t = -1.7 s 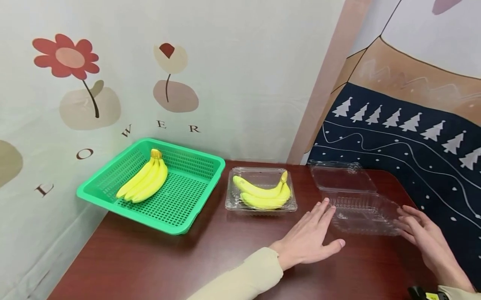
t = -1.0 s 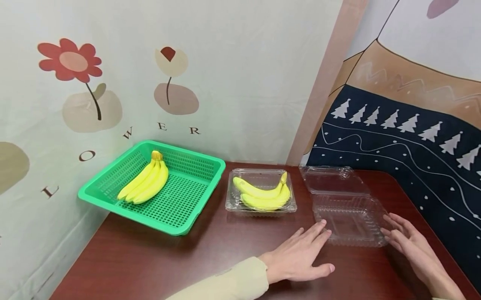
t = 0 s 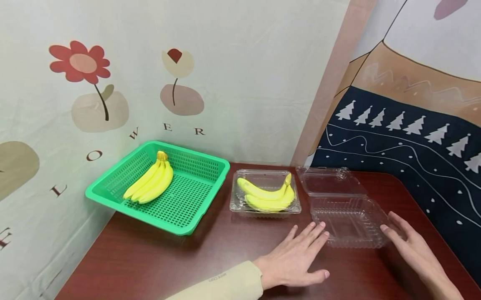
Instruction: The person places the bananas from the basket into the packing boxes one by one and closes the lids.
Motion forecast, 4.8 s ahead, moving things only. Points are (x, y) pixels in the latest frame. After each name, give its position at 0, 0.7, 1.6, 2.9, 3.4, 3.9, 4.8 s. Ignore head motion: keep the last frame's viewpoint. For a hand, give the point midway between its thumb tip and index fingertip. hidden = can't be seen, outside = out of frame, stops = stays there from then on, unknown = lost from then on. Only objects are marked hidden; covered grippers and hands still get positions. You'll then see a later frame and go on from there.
bunch of yellow bananas: (153, 181) (153, 181) (153, 181) (153, 181) (153, 181) (155, 182) (168, 190)
left hand: (323, 254) (314, 239) (263, 217) (160, 174) (153, 169) (154, 174) (166, 182)
right hand: (382, 218) (387, 206) (353, 194) (238, 214) (205, 224) (192, 229) (193, 229)

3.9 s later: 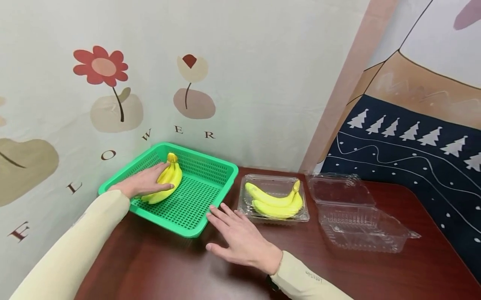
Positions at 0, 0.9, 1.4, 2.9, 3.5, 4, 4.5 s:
bunch of yellow bananas: (165, 182) (178, 190) (180, 194) (198, 175) (228, 178) (265, 190) (300, 203)
left hand: (164, 174) (175, 183) (180, 190) (187, 175) (212, 173) (248, 185) (285, 199)
right hand: (199, 231) (200, 231) (200, 230) (240, 225) (302, 212) (347, 211) (388, 211)

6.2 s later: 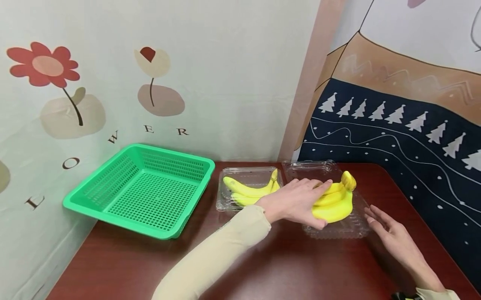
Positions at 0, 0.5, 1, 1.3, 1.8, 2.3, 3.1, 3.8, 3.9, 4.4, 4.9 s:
bunch of yellow bananas: (332, 203) (345, 204) (345, 209) (343, 211) (339, 216) (336, 220) (331, 218) (330, 217) (330, 216) (335, 218) (332, 222)
left hand: (323, 204) (337, 206) (338, 212) (335, 213) (332, 218) (327, 215) (305, 222) (298, 227) (297, 226) (302, 226) (304, 218)
right hand: (362, 212) (361, 212) (360, 213) (358, 214) (356, 215) (358, 210) (354, 202) (348, 201) (347, 200) (351, 195) (347, 198)

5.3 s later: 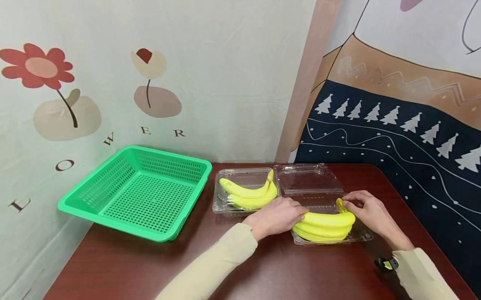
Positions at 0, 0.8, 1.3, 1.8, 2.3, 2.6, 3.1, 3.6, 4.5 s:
clear plastic clamshell box: (321, 209) (321, 209) (321, 208) (323, 207) (326, 205) (327, 205) (327, 205) (329, 206) (331, 212)
left hand: (300, 215) (299, 205) (294, 198) (294, 202) (289, 187) (288, 178) (288, 175) (286, 171) (287, 175)
right hand: (337, 202) (345, 185) (333, 187) (338, 188) (346, 191) (346, 191) (346, 190) (356, 181) (370, 180)

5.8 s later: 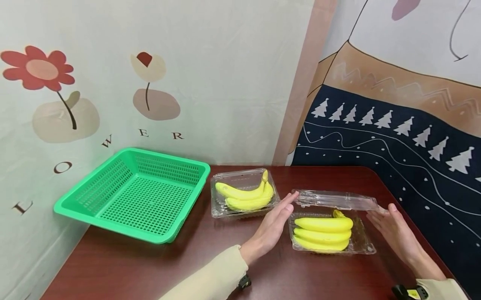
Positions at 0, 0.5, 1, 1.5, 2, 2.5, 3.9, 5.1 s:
left hand: (289, 199) (291, 212) (292, 227) (294, 240) (292, 240) (290, 237) (285, 231) (290, 235)

